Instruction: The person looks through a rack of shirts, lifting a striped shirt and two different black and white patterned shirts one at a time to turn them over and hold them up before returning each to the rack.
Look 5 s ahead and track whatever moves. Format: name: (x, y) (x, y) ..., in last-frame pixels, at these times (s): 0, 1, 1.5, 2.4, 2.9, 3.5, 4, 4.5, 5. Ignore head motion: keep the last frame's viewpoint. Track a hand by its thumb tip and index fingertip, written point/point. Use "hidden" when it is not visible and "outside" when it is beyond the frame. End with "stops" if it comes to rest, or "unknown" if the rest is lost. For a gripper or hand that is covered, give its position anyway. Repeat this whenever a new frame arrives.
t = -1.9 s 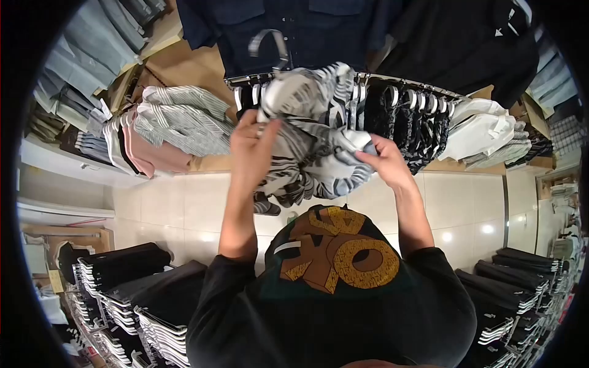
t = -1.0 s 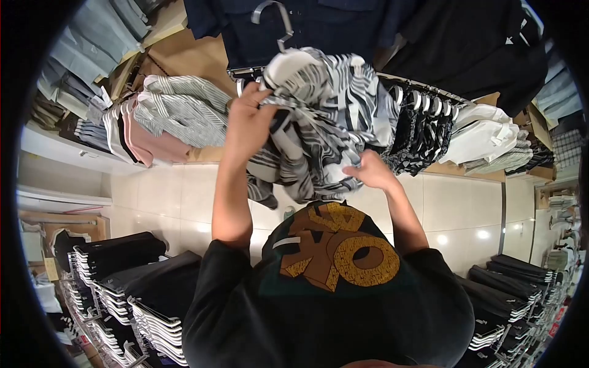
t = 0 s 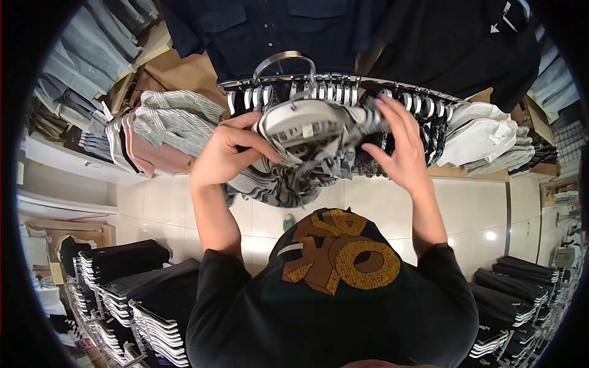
grey and white striped shirt on hanger: (299, 152) (289, 127) (268, 128) (283, 122) (277, 106) hidden hidden hidden hidden
grey mottled shirt on hanger: hidden hidden hidden (297, 116) (312, 121) (381, 126) (379, 155) (335, 121) (304, 150)
left hand: (262, 156)/(276, 153) (281, 112)/(276, 109) (276, 113)/(271, 110) (286, 132)/(279, 129) (297, 116)/(288, 102) (369, 87)/(352, 73) (377, 110)/(366, 96) (198, 56)/(212, 39) (220, 112)/(223, 76)
right hand: (371, 144)/(380, 105) (285, 129)/(287, 130) (269, 120)/(272, 120) (291, 113)/(299, 113) (321, 113)/(329, 111) (382, 136)/(388, 124) (393, 138)/(401, 131) (373, 152)/(378, 132) (398, 174)/(387, 162)

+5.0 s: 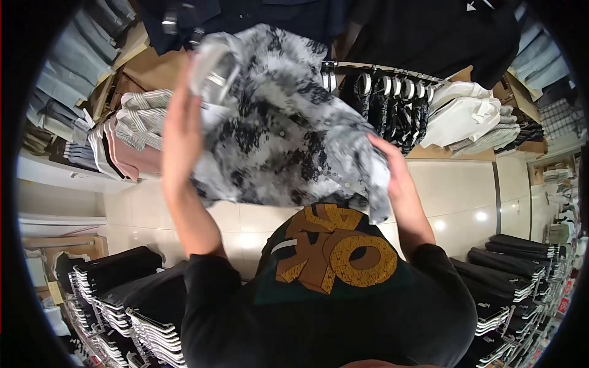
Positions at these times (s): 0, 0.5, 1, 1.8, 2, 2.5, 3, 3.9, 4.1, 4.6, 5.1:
grey mottled shirt on hanger: (281, 129) (373, 149) (374, 137) (380, 159) (363, 141) (345, 128) (408, 157) (269, 101) (267, 103) (265, 82) (265, 82)
left hand: (196, 98)/(198, 63) (338, 167)/(335, 141) (333, 122)/(325, 122) (334, 144)/(322, 130) (291, 115)/(295, 103) (285, 104)/(291, 86) (330, 155)/(344, 154) (277, 86)/(274, 88) (279, 98)/(273, 100) (281, 98)/(268, 81) (286, 108)/(285, 91)
right hand: (379, 147)/(367, 137) (361, 113)/(348, 111) (352, 144)/(355, 135) (335, 138)/(340, 128) (356, 145)/(356, 128) (374, 179)/(375, 168) (392, 169)/(387, 155) (272, 94)/(280, 93) (273, 104)/(279, 102) (290, 106)/(298, 105) (298, 99)/(304, 92)

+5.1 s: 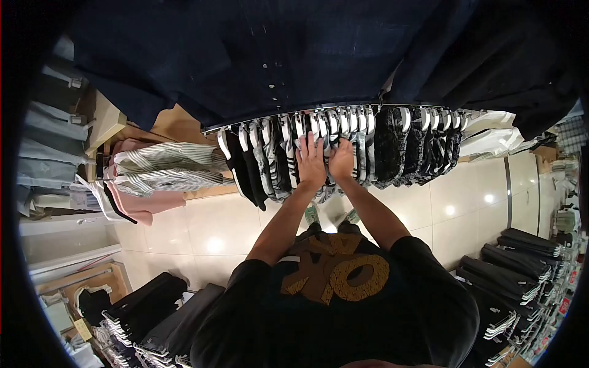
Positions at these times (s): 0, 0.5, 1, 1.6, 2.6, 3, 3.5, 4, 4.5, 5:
white shirt with black brush print on hanger: (337, 147) (357, 174) (481, 294) (523, 306) (520, 293) (519, 297) (515, 291) (518, 299) (503, 291) (511, 304)
left hand: (321, 159)/(318, 139) (319, 166)/(310, 146) (443, 176)/(425, 151) (474, 235)/(461, 220) (470, 271)/(488, 248) (473, 273)/(477, 246) (468, 261)/(468, 250) (467, 257)/(462, 255) (458, 259)/(450, 263) (463, 253)/(465, 238)
right hand: (334, 147)/(340, 139) (362, 171)/(369, 171) (482, 203)/(499, 196) (498, 234)/(516, 229) (488, 225)/(477, 218) (493, 224)/(485, 222) (492, 227)/(483, 222) (485, 257)/(480, 238) (472, 232)/(473, 226) (477, 261)/(479, 250)

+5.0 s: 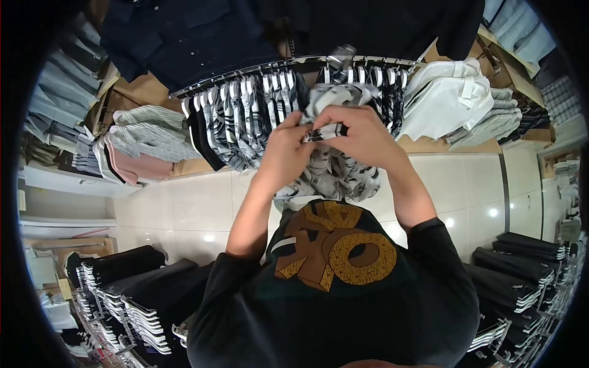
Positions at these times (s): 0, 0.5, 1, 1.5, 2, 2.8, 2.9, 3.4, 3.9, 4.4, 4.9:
white shirt with black brush print on hanger: (331, 152) (298, 122) (284, 162) (248, 128) (240, 104) (251, 95) (253, 90) (253, 90) hidden hidden hidden
grey and white striped shirt on hanger: hidden hidden hidden hidden hidden (280, 101) (278, 103) (286, 106) (322, 96) (340, 111) (294, 104)
left hand: (314, 142)/(312, 123) (232, 116)/(241, 98) (281, 186)/(287, 176) (276, 127)/(276, 126) (259, 102)/(261, 102) (266, 110)/(260, 96) (266, 110)/(260, 97) (271, 107)/(262, 91) (301, 74)/(292, 63) (323, 84)/(310, 87) (230, 68)/(238, 64)
right hand: (326, 144)/(321, 126) (378, 158)/(378, 145) (346, 174)/(340, 147) (290, 146)/(295, 139) (258, 109)/(266, 108) (276, 109)/(284, 100) (275, 104)/(283, 98) (299, 99)/(308, 94) (363, 82)/(366, 70) (351, 114)/(362, 114) (380, 68)/(423, 41)

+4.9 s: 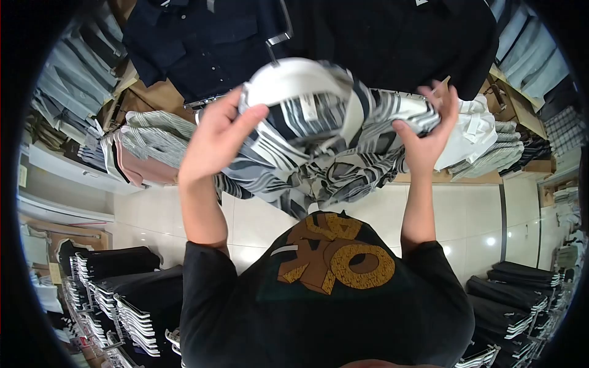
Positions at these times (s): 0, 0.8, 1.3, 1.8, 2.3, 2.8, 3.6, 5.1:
grey and white striped shirt on hanger: (318, 147) (321, 173) (314, 162) (314, 160) (288, 154) (301, 172) (308, 172) (330, 181)
left hand: (262, 106)/(267, 100) (313, 191)/(303, 159) (300, 173)/(300, 168) (303, 168)/(304, 165) (260, 153)/(263, 153) (289, 154)/(287, 146) (297, 177)/(296, 153) (288, 164)/(298, 169)
right hand: (397, 118)/(439, 93) (335, 142)/(322, 144) (333, 145)/(326, 140) (321, 158)/(318, 149) (340, 166)/(340, 167) (300, 159)/(304, 147) (306, 166)/(300, 158) (369, 188)/(372, 180)

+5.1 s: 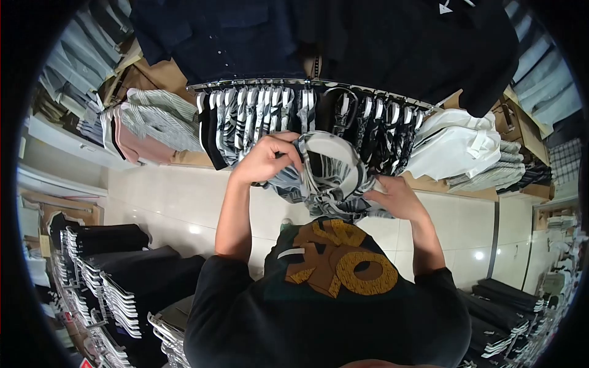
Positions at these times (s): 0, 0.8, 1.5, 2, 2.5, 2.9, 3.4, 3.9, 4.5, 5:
grey and white striped shirt on hanger: (327, 184) (298, 132) (287, 123) (291, 126) (289, 112) (289, 112) hidden hidden hidden hidden
grey and black speckled shirt on hanger: hidden hidden hidden (300, 125) (305, 124) (322, 141) (390, 135) (386, 154) (349, 131) (396, 187)
left hand: (285, 161)/(294, 168) (294, 126)/(291, 122) (295, 117)/(284, 121) (297, 135)/(291, 138) (295, 128)/(288, 116) (299, 124)/(290, 107) (373, 107)/(357, 103) (376, 135)/(367, 122) (240, 80)/(232, 60) (389, 216)/(391, 179)
right hand: (366, 195)/(370, 186) (299, 147)/(307, 151) (283, 126)/(291, 120) (303, 131)/(307, 126) (302, 119)/(308, 117) (332, 136)/(339, 138) (384, 147)/(392, 130) (430, 148)/(445, 139) (403, 198)/(402, 189) (405, 151)/(393, 148)

